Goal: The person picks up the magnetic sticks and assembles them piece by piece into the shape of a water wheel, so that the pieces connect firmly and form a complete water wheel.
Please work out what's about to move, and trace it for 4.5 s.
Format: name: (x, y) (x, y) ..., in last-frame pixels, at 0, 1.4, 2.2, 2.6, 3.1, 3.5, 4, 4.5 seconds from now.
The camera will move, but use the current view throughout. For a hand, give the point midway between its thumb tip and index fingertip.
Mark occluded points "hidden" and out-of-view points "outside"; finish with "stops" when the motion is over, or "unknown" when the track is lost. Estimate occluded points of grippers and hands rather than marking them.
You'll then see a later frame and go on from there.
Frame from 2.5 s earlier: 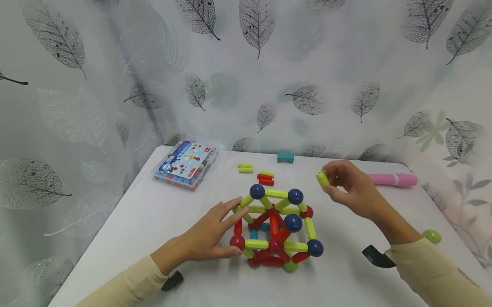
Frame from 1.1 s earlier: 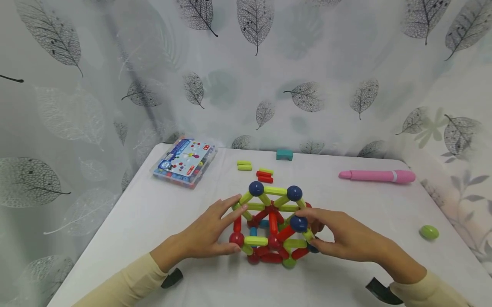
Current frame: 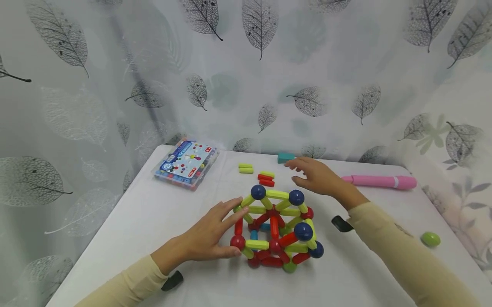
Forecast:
red magnetic stick: (267, 182) hidden (289, 170) (310, 189) (303, 213) stops
right hand: (291, 175) (263, 188) (286, 166) (307, 179) (302, 197) (301, 198) (303, 197) (322, 210)

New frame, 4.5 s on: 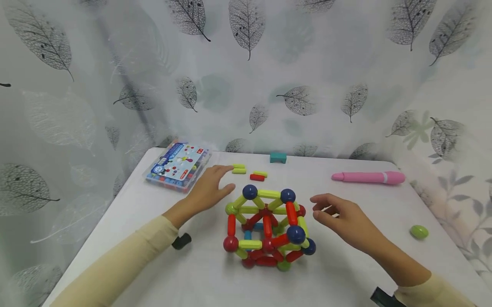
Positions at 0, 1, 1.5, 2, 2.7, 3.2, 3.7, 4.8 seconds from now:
yellow-green magnetic stick: (239, 171) (241, 173) (233, 178) (244, 225) (260, 237) stops
left hand: (237, 178) (241, 172) (236, 181) (248, 226) (259, 238) (242, 227) (240, 231) (240, 232)
right hand: (312, 208) (313, 223) (312, 221) (312, 223) (336, 210) (409, 218) (396, 212) (243, 242)

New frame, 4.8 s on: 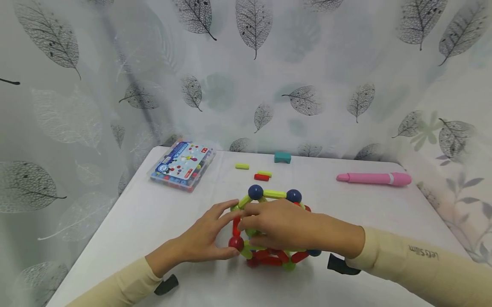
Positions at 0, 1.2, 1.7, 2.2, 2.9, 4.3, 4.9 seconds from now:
yellow-green magnetic stick: (242, 166) (248, 168) (239, 166) (238, 214) (245, 233) (245, 238) (245, 238)
red magnetic stick: (261, 177) (261, 177) (261, 177) (261, 177) (261, 177) (262, 182) (241, 172)
left hand: (245, 232) (249, 169) (242, 171) (241, 215) (249, 233) (261, 185) (245, 174)
right hand: (248, 242) (316, 232) (320, 242) (317, 251) stops

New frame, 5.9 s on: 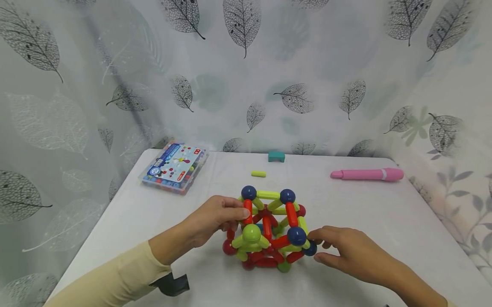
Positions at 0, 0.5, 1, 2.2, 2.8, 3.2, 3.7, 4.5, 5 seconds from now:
yellow-green magnetic stick: (258, 174) (258, 174) (258, 174) (258, 174) (255, 177) (264, 171) (273, 190) (271, 231) (268, 233)
left hand: (251, 213) (247, 209) (256, 231) (243, 223) (241, 224) (241, 224) (240, 225) (242, 243) (240, 242)
right hand: (313, 253) (311, 253) (311, 252) (265, 177) (257, 180) (263, 172) (272, 187) (262, 230) (258, 231)

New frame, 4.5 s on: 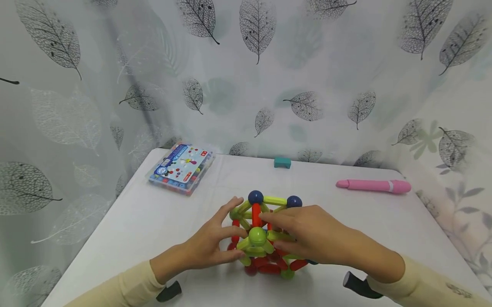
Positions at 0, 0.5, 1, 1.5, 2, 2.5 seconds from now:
magnetic stick-and-ball water wheel: (272, 235) (272, 234) (272, 235) (272, 235) (272, 226) (273, 196)
yellow-green magnetic stick: (311, 252) (311, 252) (311, 252) (311, 252) (309, 240) (303, 204)
red magnetic stick: (298, 222) (298, 222) (298, 222) (298, 222) (296, 211) (293, 181)
yellow-green magnetic stick: (268, 247) (268, 247) (268, 247) (268, 247) (268, 237) (267, 201)
green magnetic ball: (257, 237) (257, 237) (257, 237) (257, 237) (257, 225) (258, 190)
yellow-green magnetic stick: (243, 244) (243, 244) (243, 244) (243, 244) (243, 234) (248, 200)
red magnetic stick: (256, 215) (256, 215) (256, 215) (256, 215) (256, 206) (258, 176)
yellow-green magnetic stick: (280, 236) (276, 238) (280, 240) (280, 240) (280, 228) (278, 193)
left hand: (248, 247) (247, 246) (245, 229) unknown
right hand: (270, 235) (266, 236) (304, 221) (308, 237) (308, 226) (303, 196)

